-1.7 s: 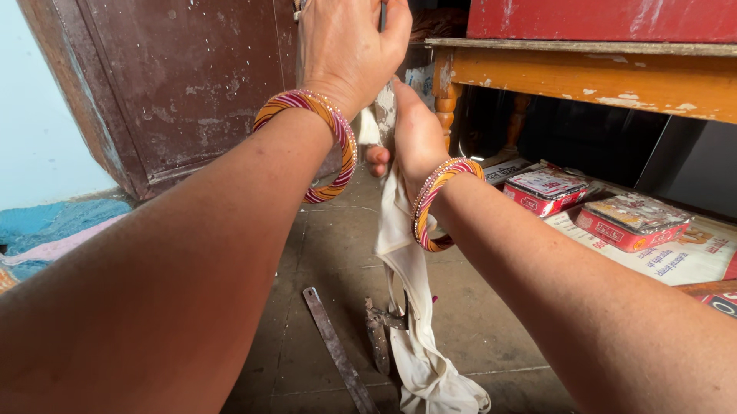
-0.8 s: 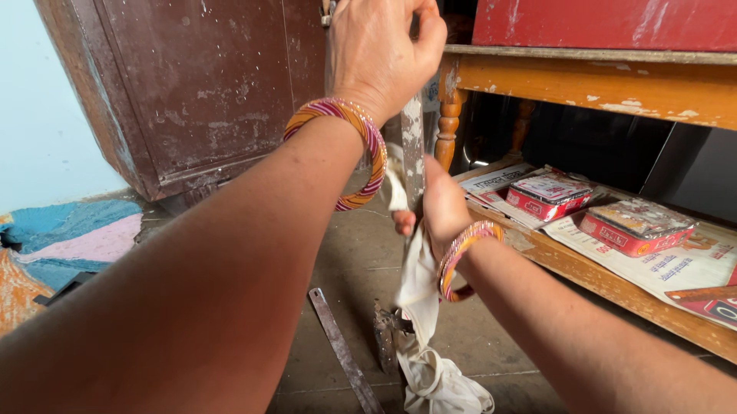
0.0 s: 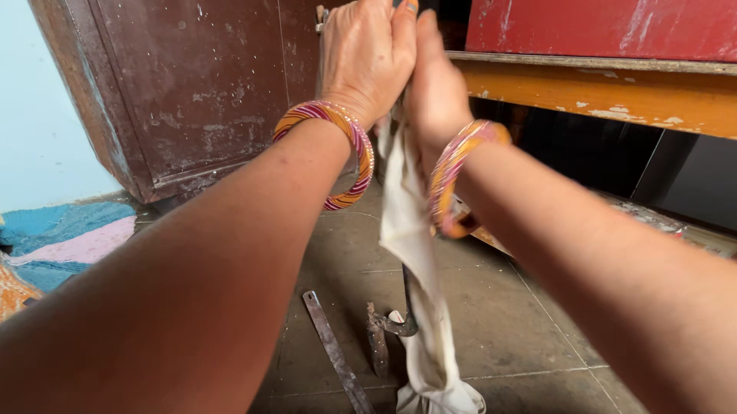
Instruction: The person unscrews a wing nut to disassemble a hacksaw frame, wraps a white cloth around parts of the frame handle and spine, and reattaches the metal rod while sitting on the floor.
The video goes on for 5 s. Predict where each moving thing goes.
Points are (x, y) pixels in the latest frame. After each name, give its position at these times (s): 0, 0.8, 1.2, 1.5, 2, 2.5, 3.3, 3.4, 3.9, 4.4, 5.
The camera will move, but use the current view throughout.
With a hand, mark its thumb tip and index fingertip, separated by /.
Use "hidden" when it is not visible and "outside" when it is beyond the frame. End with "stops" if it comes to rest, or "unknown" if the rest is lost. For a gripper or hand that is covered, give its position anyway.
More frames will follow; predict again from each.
metal hacksaw frame: (408, 173) (410, 172) (408, 170) (409, 171) (409, 173) (417, 174) (418, 171) (420, 175) (417, 177) (415, 166) (428, 174)
white cloth: (419, 259) (425, 275) (419, 286) (420, 298) (420, 301) (427, 315) (428, 264) (426, 268) (428, 280) (426, 292) (431, 314)
left hand: outside/(401, 16) (434, 13)/(407, 39) unknown
right hand: (432, 12)/(380, 48) (419, 64)/(389, 98) (415, 85)/(382, 114) (416, 110)/(383, 134) (418, 150)/(389, 174) (425, 195)/(401, 221) (421, 48)/(382, 85) (426, 59)/(395, 87) (421, 68)/(390, 97) (429, 109)/(396, 135) (438, 153)/(407, 178)

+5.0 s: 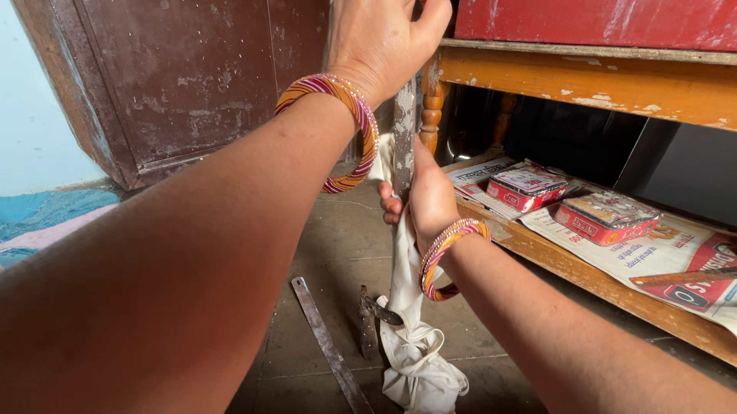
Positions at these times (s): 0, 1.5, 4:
white cloth: (405, 293) (413, 231) (404, 255)
left hand: outside/(415, 13) outside/(389, 4) (403, 9)/(389, 22)
right hand: (413, 135)/(383, 159) (423, 1)/(387, 29) (425, 81)/(387, 110)

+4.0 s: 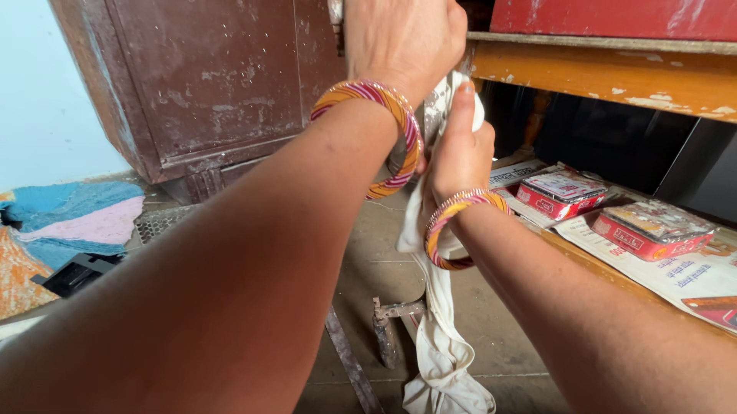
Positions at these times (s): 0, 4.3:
metal hacksaw frame: (432, 149) (430, 172)
white cloth: (438, 270) (463, 257)
left hand: (452, 1)/(434, 17) outside/(443, 5)
right hand: (471, 82)/(425, 113) outside/(416, 29)

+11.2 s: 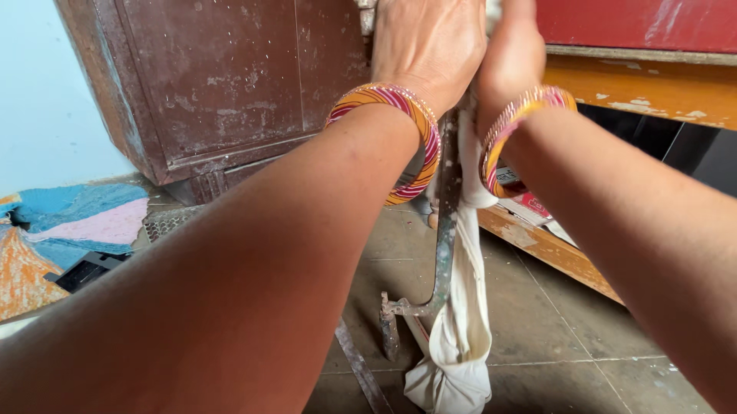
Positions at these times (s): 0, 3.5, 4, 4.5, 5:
metal hacksaw frame: (450, 161) (453, 164) (445, 167) (431, 165) (425, 170)
white cloth: (468, 247) (436, 268) (457, 283) (458, 252) (453, 266)
right hand: outside/(476, 29) (458, 123)/(435, 145) (484, 150)/(459, 162) (454, 11)/(414, 55) (441, 27)/(410, 77)

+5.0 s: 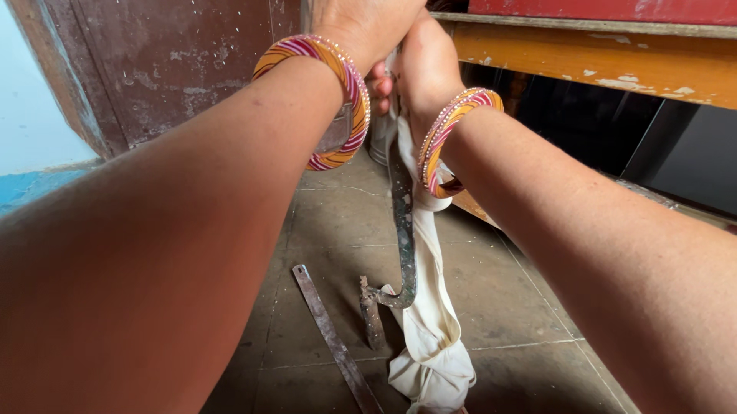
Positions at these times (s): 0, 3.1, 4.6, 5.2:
metal hacksaw frame: (398, 149) (411, 147) outside outside
white cloth: (427, 247) (433, 325) hidden outside
right hand: outside/(380, 50) (426, 195)/(420, 230) outside outside

